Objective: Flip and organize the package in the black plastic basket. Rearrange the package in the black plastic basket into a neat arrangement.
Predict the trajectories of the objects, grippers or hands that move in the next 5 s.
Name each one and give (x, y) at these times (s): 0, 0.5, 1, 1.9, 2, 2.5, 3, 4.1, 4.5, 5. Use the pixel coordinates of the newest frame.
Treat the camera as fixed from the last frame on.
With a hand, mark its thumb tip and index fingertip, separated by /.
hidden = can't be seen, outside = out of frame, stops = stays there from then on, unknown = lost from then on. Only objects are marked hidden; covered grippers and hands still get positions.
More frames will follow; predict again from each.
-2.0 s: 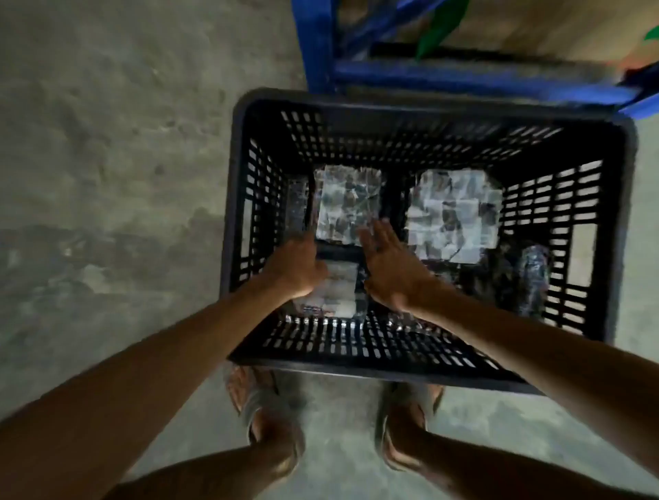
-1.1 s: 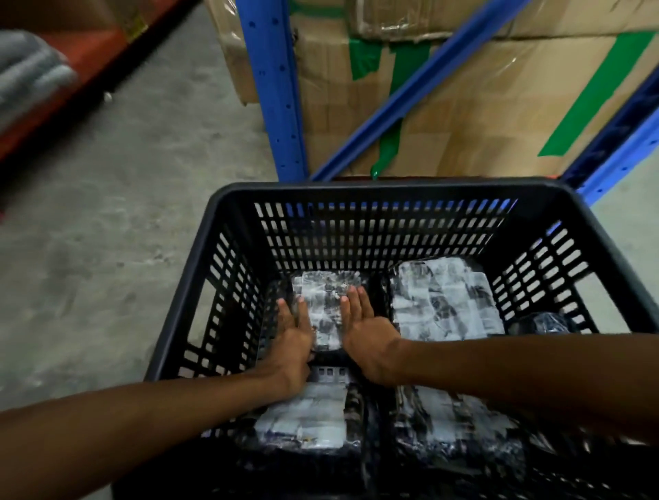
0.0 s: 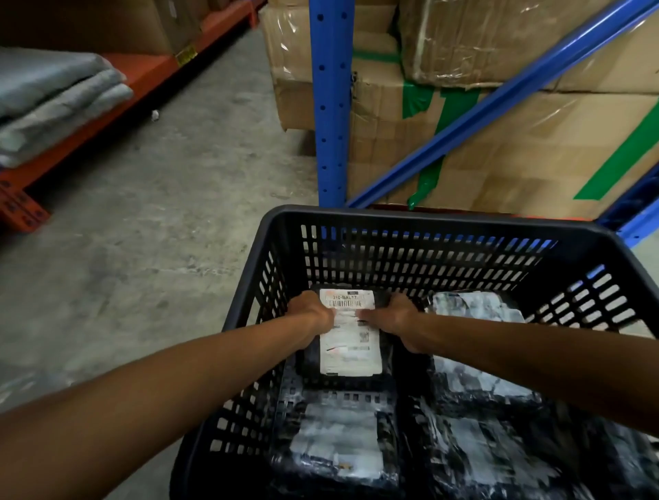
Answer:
small black wrapped package with white label: (348, 332) (344, 339) (340, 374) (340, 374) (340, 374) hidden hidden hidden hidden hidden
small black wrapped package with white label: (338, 443) (338, 443) (336, 439) (345, 326) (345, 326) (344, 327) (344, 327) hidden hidden hidden
large black wrapped package with white label: (480, 345) (480, 345) (480, 345) (480, 345) (480, 345) (471, 343) (482, 325) (344, 314) stops
small black package with worn label: hidden hidden hidden hidden hidden hidden (464, 371) (464, 371) (465, 347) (463, 345)
left hand: (331, 311)/(318, 305) (337, 357)/(327, 341) (321, 421)/(325, 434) (328, 337)/(328, 326) (327, 336)/(325, 324) (469, 410)/(466, 318) (474, 348)/(468, 324) (314, 302)/(297, 289) (470, 394)/(440, 343) (456, 379)/(423, 351)
right hand: (354, 318)/(366, 307) (364, 345)/(363, 342) (351, 457)/(346, 445) (358, 333)/(374, 328) (358, 333)/(372, 329) (513, 407)/(492, 328) (525, 360)/(511, 329) (357, 281)/(369, 291) (478, 332)/(480, 322) unknown

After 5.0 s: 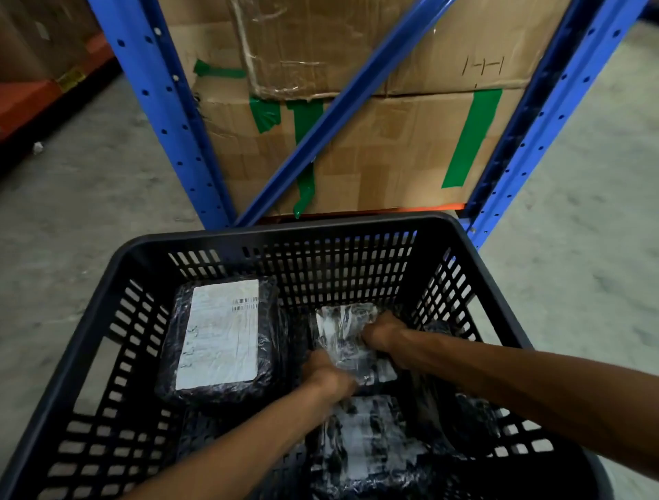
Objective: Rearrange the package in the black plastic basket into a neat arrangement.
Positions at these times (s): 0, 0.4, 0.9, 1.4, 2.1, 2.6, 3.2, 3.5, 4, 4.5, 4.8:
small black package with worn label: (352, 343) (356, 317) (356, 336) (351, 345) (343, 415) stops
black wrapped package with barcode label: (456, 402) (456, 402) (456, 402) (456, 402) (448, 398) (439, 389) (384, 296) (351, 310) (352, 335) stops
left hand: (350, 377)/(325, 355) (357, 295)/(314, 296) (338, 300)/(319, 313) (341, 315)/(325, 326) (402, 437)/(377, 404) (471, 447)/(445, 400) (288, 275)/(329, 288) (326, 322)/(315, 304) (327, 339)/(329, 327) (338, 449)/(339, 448) (335, 432)/(336, 435)

